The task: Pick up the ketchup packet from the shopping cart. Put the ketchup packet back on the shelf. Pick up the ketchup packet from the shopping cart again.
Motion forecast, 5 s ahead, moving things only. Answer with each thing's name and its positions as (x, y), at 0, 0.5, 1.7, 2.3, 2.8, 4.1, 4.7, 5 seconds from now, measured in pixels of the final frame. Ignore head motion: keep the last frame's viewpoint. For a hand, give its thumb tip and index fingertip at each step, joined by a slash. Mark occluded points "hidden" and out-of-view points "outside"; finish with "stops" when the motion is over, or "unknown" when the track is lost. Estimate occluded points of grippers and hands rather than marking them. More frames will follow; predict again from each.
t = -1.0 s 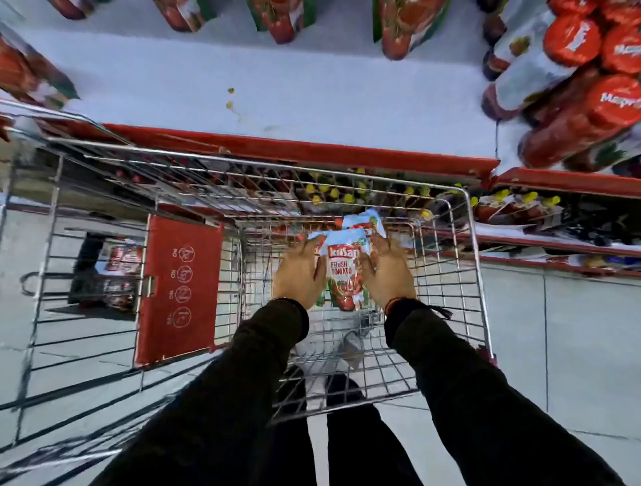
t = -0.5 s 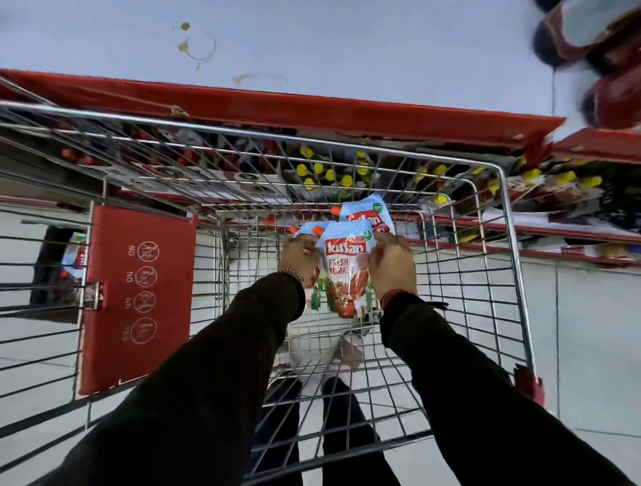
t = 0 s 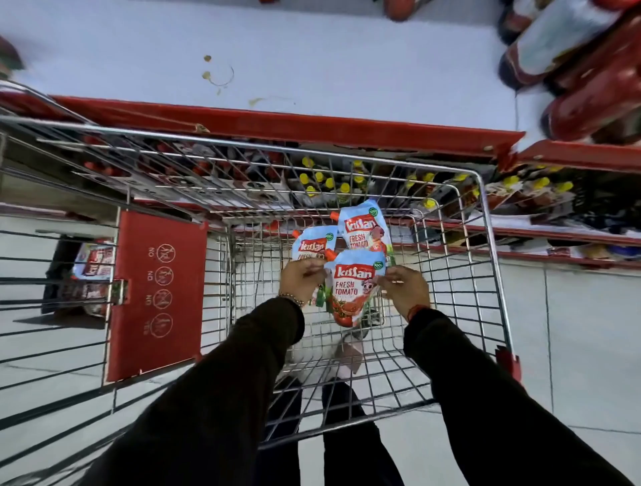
Kissan tomato ketchup pouch: (352, 286) (311, 251) (81, 21) (66, 22) stops
Kissan tomato ketchup pouch: (312, 256) (312, 256) (312, 256) (312, 256) (312, 256) (285, 237) outside (242, 17)
left hand: (324, 275)/(323, 269) (263, 239)/(266, 233) outside (188, 198)/(180, 172) (277, 257)/(276, 253) (239, 229)/(245, 229) outside (168, 4)/(183, 19)
right hand: (372, 281)/(377, 281) (342, 253)/(347, 242) outside (275, 196)/(280, 188) (333, 257)/(342, 259) (320, 236)/(322, 232) outside (307, 24)/(306, 23)

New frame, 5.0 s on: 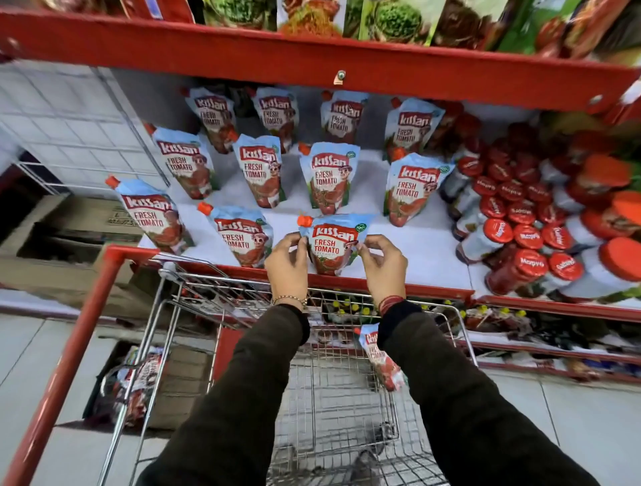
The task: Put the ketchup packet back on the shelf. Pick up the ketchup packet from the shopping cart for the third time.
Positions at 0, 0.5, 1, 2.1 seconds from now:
Kissan tomato ketchup pouch: (381, 356) (381, 356) (381, 356) (401, 338)
left hand: (302, 238)/(304, 241) (310, 274)/(310, 265) (361, 348)/(359, 344) (375, 330)/(369, 332)
right hand: (363, 247)/(362, 246) (370, 277)/(372, 268) (408, 353)/(406, 347) (424, 334)/(422, 331)

